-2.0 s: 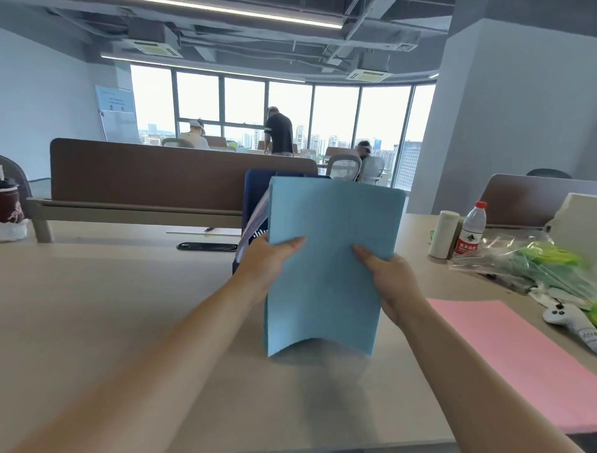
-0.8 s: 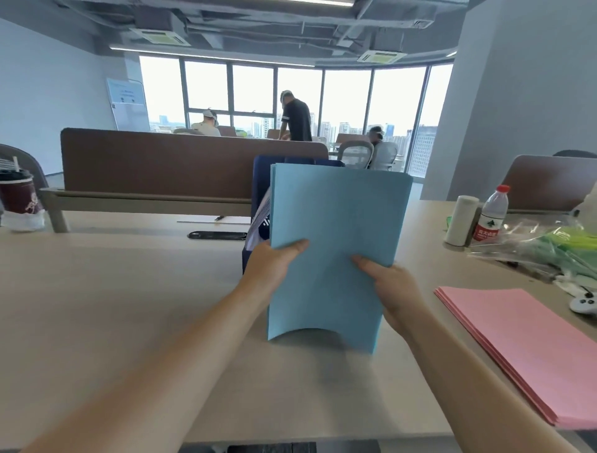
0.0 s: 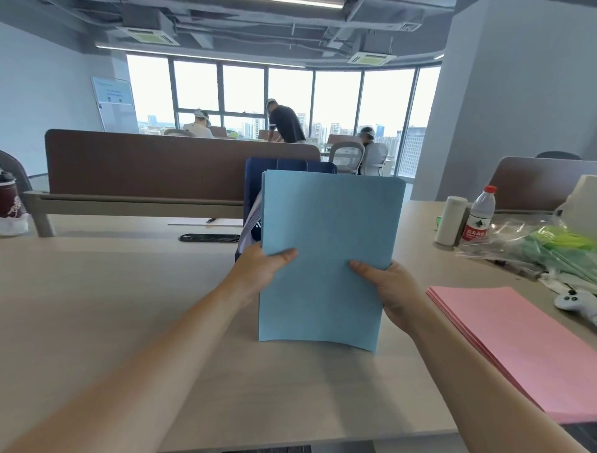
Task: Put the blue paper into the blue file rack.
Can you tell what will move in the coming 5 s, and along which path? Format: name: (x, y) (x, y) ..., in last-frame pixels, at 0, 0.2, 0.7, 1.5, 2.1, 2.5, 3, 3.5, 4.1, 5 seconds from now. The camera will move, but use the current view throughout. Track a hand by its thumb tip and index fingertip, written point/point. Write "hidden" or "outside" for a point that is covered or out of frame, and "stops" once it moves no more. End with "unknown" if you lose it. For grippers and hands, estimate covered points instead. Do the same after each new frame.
stack of blue paper: (326, 258) (326, 248) (320, 253) (296, 239) (297, 189) (286, 177) (294, 187) (290, 190) (288, 205) (279, 218)
left hand: (298, 249)/(299, 237) (296, 239)/(299, 234) (297, 245)/(297, 240) (256, 201)/(262, 221) (279, 164)/(283, 181) (277, 154)/(281, 169) (287, 163)/(289, 178) (282, 162)/(286, 177) (282, 178)/(284, 185) (279, 174)/(275, 185)
right hand: (349, 264)/(347, 258) (347, 254)/(351, 248) (340, 264)/(342, 261) (310, 250)/(347, 235) (291, 237)/(291, 232) (290, 220)/(286, 206) (294, 217)/(291, 212) (297, 218)/(292, 202) (296, 235)/(290, 220) (288, 246)/(283, 242)

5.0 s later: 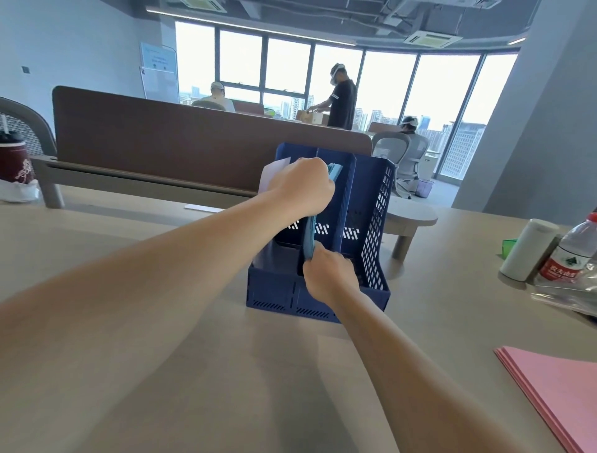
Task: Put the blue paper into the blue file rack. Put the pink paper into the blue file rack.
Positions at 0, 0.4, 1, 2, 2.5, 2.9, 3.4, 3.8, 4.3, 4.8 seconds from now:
stack of blue paper: (312, 229) (309, 224) (319, 242) stops
stack of pink paper: (558, 394) (558, 394) (558, 394) (558, 394) (554, 418) (559, 419) (558, 414) (557, 414) (469, 338) (389, 270)
left hand: (320, 171)/(312, 186) (313, 173)/(311, 184) (356, 185)/(359, 191) outside outside outside outside outside (520, 386)/(537, 369) (421, 301)/(411, 295)
right hand: (317, 266)/(312, 259) (299, 257)/(302, 253) (347, 249)/(357, 234) outside outside outside outside outside outside (497, 326)/(491, 323)

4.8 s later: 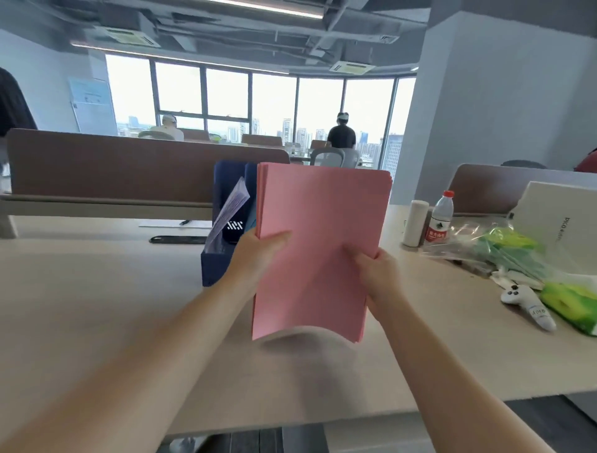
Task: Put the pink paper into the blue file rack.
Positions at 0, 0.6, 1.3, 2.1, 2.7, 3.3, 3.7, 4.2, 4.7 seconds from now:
stack of pink paper: (317, 250) (313, 258) (312, 259) (309, 256) (311, 248) (308, 253) (311, 249) (307, 256) (285, 222)
left hand: (297, 237)/(293, 236) (278, 207)/(269, 202) (269, 198)/(267, 165) (282, 243)/(272, 245) (282, 244)/(276, 244) (279, 247)/(271, 249) (276, 240)/(274, 246) (258, 212)/(262, 230) (263, 173)/(265, 192)
right hand: (345, 248)/(346, 249) (341, 222)/(350, 224) (355, 200)/(367, 169) (319, 265)/(322, 265) (323, 255)/(326, 258) (316, 262)/(319, 265) (322, 254)/(323, 255) (312, 253)/(318, 252) (254, 248)/(283, 232)

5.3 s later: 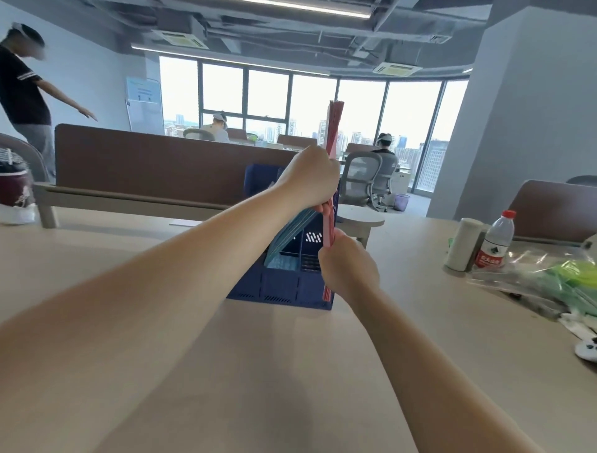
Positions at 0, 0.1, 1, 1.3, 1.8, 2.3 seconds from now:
stack of pink paper: (330, 204) (328, 202) (319, 209) (309, 222) (307, 229) (307, 232)
left hand: (326, 161)/(325, 180) (325, 164)/(325, 183) (314, 176)/(314, 189) (314, 182)/(310, 194) (308, 192)/(319, 159) (319, 192)/(320, 187)
right hand: (335, 253)/(324, 244) (332, 248)/(321, 244) (324, 241)/(321, 237) (320, 255)/(314, 252) (312, 257)/(310, 267) (302, 257)/(307, 265)

